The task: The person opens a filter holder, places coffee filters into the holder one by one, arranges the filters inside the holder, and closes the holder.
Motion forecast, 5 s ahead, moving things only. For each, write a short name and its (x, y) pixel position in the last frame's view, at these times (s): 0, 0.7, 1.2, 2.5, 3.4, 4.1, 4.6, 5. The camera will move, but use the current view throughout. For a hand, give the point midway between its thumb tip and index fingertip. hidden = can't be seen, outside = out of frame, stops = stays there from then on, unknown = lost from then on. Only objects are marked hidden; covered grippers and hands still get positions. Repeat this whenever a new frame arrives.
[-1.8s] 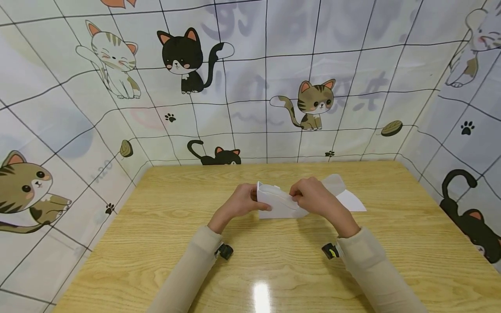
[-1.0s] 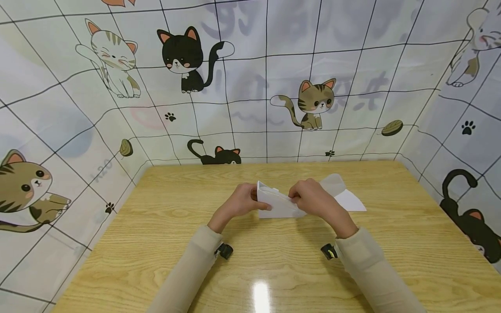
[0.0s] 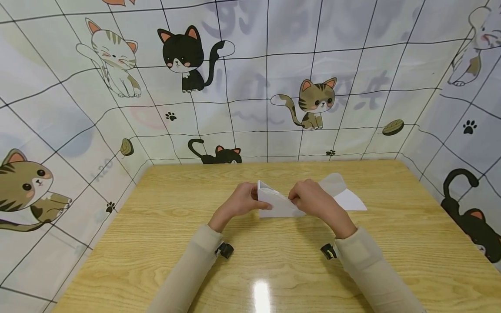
right hand: (301, 202) (296, 204) (298, 199) (315, 181) (338, 164) (350, 166) (353, 176) (355, 181)

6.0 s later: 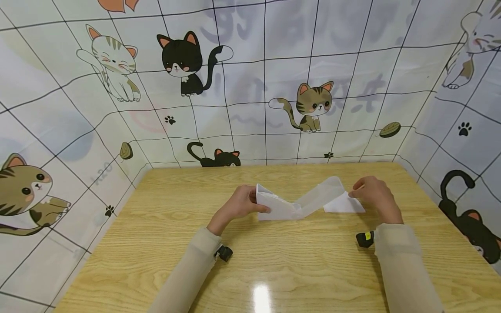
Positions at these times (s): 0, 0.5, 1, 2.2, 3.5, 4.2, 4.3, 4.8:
white paper coffee filter: (343, 203) (343, 203) (343, 203) (343, 203) (343, 201) (341, 196) (341, 195) (340, 192)

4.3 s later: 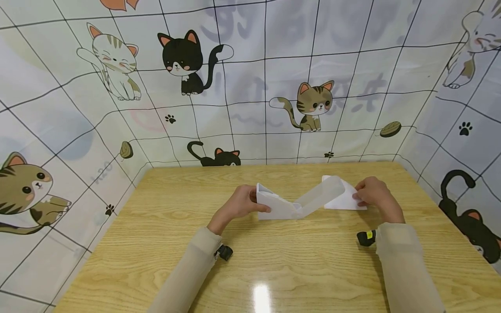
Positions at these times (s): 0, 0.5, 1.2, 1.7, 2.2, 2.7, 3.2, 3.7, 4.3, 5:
white paper coffee filter: (341, 195) (341, 192) (341, 184) (341, 178) (341, 174) (341, 172) (341, 169) (341, 165) (342, 160) (340, 156)
right hand: (358, 194) (359, 191) (359, 184) (360, 179) (361, 176) (362, 174) (362, 171) (365, 166) (367, 162) (367, 156)

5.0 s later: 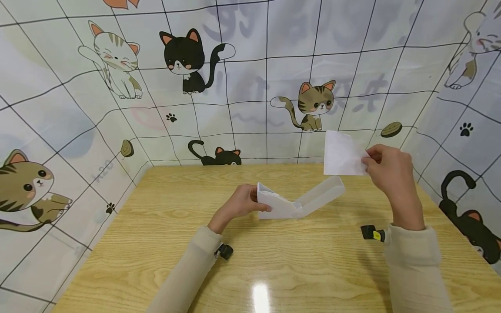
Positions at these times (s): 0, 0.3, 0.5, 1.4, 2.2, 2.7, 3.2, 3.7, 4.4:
white paper coffee filter: (341, 156) (338, 156) (336, 156) (316, 162) (302, 167) (294, 171) (288, 174) (282, 177) (277, 181)
right hand: (368, 156) (363, 156) (362, 156) (341, 160) (325, 165) (318, 169) (312, 172) (305, 175) (298, 178)

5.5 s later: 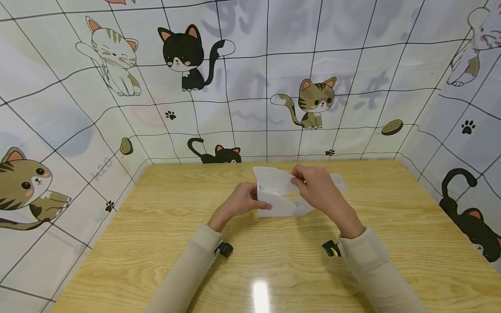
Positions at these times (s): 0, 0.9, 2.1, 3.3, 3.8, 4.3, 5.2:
white paper coffee filter: (275, 182) (276, 188) (277, 191) (276, 195) (276, 196) stops
right hand: (294, 181) (298, 184) (299, 189) (297, 194) (297, 195) (297, 197) (298, 200)

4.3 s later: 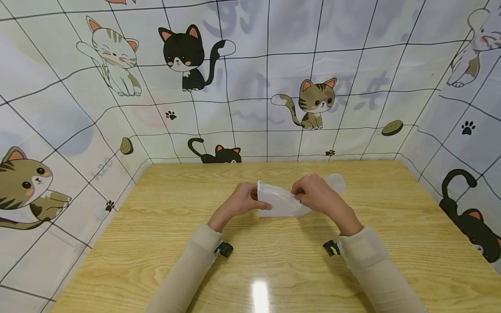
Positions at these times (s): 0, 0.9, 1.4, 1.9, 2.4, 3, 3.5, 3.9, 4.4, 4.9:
right hand: (297, 197) (298, 200) (298, 201) (298, 203) (297, 204) (298, 204) (299, 198) (307, 186) (321, 179) (334, 183)

